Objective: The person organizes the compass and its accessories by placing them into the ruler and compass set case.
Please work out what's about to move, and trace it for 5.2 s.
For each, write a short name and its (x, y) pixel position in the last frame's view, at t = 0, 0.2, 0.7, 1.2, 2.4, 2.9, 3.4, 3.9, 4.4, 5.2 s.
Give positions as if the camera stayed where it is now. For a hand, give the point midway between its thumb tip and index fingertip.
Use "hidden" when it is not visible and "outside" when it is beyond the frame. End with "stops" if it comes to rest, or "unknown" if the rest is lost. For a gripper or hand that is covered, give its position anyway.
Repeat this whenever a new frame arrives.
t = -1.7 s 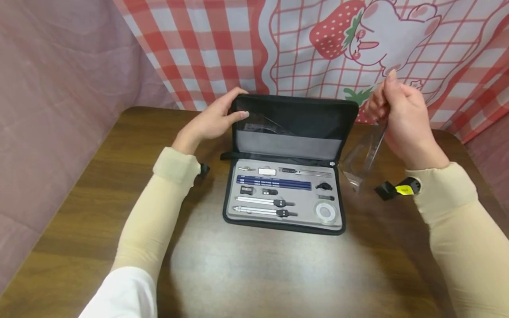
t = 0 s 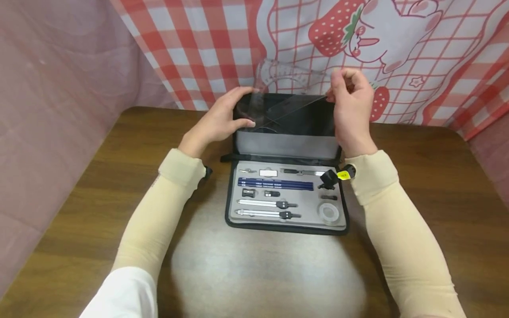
clear plastic set square with protractor: (288, 90) (290, 92) (290, 109) (289, 118) (286, 118) (286, 119) (287, 119) (289, 126) (293, 127) (294, 132)
right hand: (335, 76) (332, 88) (332, 116) (329, 128) (323, 127) (326, 124) (322, 127) (310, 110) (315, 110) (310, 126)

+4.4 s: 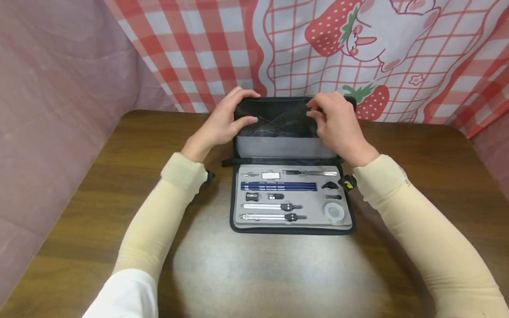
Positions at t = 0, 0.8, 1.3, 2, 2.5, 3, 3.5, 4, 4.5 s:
black zippered compass set case: (291, 170) (292, 170) (292, 170) (288, 169) (285, 168) (288, 169) (287, 174) (289, 186) (287, 190)
left hand: (263, 109) (265, 112) (264, 111) (263, 109) (263, 111) (261, 117) (264, 136) (258, 186) (259, 220)
right hand: (313, 110) (308, 126) (318, 117) (350, 103) (357, 109) (359, 114) (356, 135) (349, 190) (336, 225)

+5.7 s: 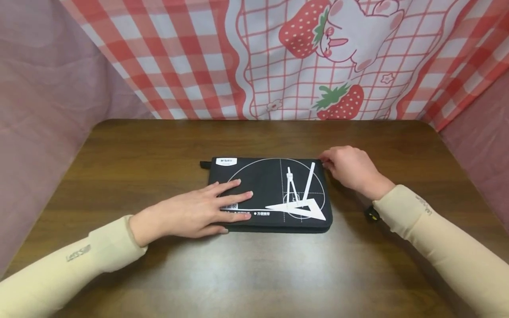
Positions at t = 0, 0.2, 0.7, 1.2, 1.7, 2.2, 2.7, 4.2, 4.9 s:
right hand: (325, 162) (328, 163) (333, 169) (335, 185) (338, 208) (340, 228) (333, 239) (272, 238) (282, 225)

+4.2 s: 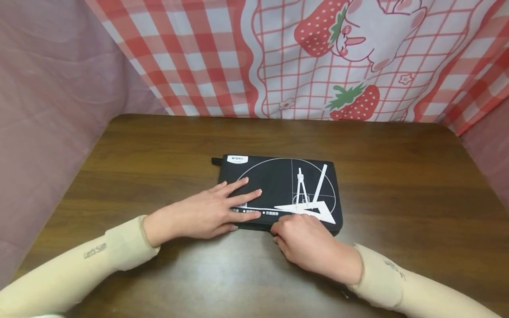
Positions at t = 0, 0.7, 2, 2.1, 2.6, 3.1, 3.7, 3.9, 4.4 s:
left hand: (252, 223) (263, 233) (282, 239) (280, 241) (270, 238) (241, 233) (224, 232) (227, 233) (216, 220)
right hand: (280, 237) (291, 225) (291, 220) stops

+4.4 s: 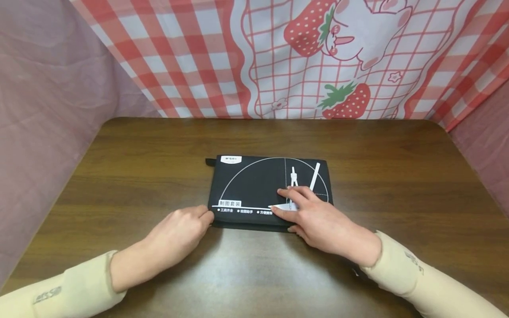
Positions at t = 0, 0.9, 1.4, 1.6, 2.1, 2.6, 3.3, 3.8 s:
left hand: (210, 221) (208, 219) (211, 227) (206, 225) (207, 209) (213, 176) (215, 163) (215, 165)

